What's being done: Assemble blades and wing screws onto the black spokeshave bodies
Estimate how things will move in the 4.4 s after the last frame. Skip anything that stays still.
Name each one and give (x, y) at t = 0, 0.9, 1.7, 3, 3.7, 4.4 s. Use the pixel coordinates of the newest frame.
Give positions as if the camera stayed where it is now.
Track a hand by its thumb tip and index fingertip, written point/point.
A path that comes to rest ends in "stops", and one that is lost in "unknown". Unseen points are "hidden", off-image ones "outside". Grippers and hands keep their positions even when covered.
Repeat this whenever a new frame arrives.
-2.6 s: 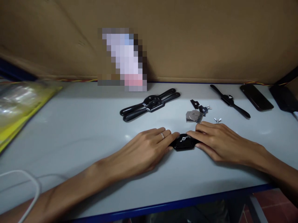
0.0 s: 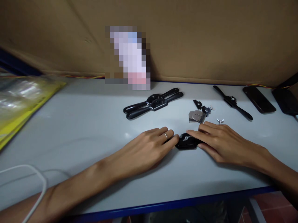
right hand: (200, 143)/(188, 134) (200, 144)/(192, 137) (198, 140)/(191, 136) (186, 135)/(190, 143) (203, 123)/(209, 135) (201, 129)/(205, 139)

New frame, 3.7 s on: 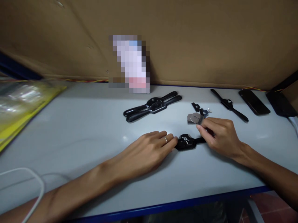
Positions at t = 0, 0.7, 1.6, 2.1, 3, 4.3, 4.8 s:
assembled black spokeshave: (186, 142) (186, 142) (185, 142) (185, 142) (187, 138) (217, 106) (218, 107)
left hand: (168, 144)/(172, 147) (168, 144)/(173, 146) (169, 145)/(174, 144) (173, 146)/(175, 143) (169, 138)/(177, 126) (152, 116)/(161, 108) (154, 116)/(158, 107)
right hand: (201, 125)/(207, 136) (198, 131)/(203, 140) (197, 133)/(202, 141) (195, 134)/(197, 138) (190, 142)/(192, 139) (219, 105)/(222, 105) (222, 102)/(220, 105)

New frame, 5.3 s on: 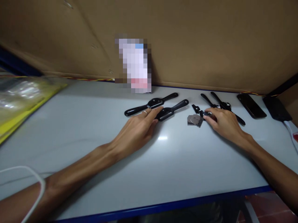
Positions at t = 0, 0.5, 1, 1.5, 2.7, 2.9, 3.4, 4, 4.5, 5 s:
black spokeshave body: (165, 114) (185, 150) (188, 151) stops
black blade cap: (203, 114) (205, 114) (193, 138) (186, 148) (188, 150) stops
slotted steel blade: (197, 120) (197, 120) (197, 120) (197, 120) (193, 132) (190, 138) (189, 140) (189, 143) stops
left hand: (155, 120)/(164, 109) (158, 151)/(186, 141) (175, 151)/(179, 145) (172, 149)/(179, 145) (171, 149)/(176, 148) (170, 150)/(175, 148) (170, 150)/(175, 149) (171, 149)/(177, 147) (174, 150)/(177, 148) (175, 151)/(178, 146)
right hand: (206, 116)/(205, 112) (207, 115)/(208, 114) (201, 128)/(198, 129) (191, 145)/(186, 147) (198, 129)/(195, 127) (195, 135)/(191, 135) (193, 138)/(190, 138) (192, 139)/(187, 143) (192, 140)/(187, 144) (218, 117)/(219, 121)

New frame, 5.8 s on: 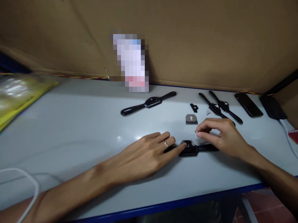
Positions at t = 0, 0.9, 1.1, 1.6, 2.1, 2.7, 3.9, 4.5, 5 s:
silver wing screw: (197, 133) (184, 143) (183, 143) (183, 143) (184, 142) stops
left hand: (168, 149)/(185, 144) (172, 149)/(179, 146) (170, 148)/(180, 146) (173, 150)/(176, 149) (173, 150)/(175, 150) (173, 151)/(174, 152) stops
right hand: (198, 133)/(198, 136) (193, 144)/(186, 150) (191, 142)/(185, 149) (186, 142)/(187, 147) (189, 138)/(192, 146) (189, 138)/(192, 146) (187, 140)/(189, 144) (191, 139)/(186, 145) (190, 140)/(180, 141)

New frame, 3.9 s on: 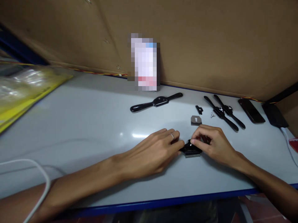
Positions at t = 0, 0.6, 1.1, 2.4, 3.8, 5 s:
left hand: (178, 149)/(178, 151) (178, 149)/(179, 151) (178, 150)/(178, 152) (178, 149)/(177, 153) (175, 151)/(176, 155) (179, 154)/(187, 142)
right hand: (192, 140)/(194, 145) (197, 139)/(192, 145) (195, 140)/(186, 141) (192, 142)/(194, 145) (191, 144)/(197, 151) (197, 141)/(195, 141)

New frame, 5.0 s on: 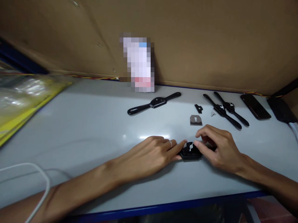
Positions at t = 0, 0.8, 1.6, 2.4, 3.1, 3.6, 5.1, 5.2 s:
left hand: (179, 156)/(186, 143) (179, 157)/(185, 142) (180, 156)/(184, 144) (179, 155)/(187, 140) (179, 154)/(183, 144) (180, 155)/(185, 143) (178, 154)/(180, 146) (177, 154)/(179, 146)
right hand: (196, 142)/(194, 142) (201, 149)/(190, 155) (193, 147)/(189, 149) (192, 144)/(185, 145) (194, 141)/(195, 148) (192, 148)/(189, 152) (205, 147)/(203, 152) (205, 145)/(200, 148)

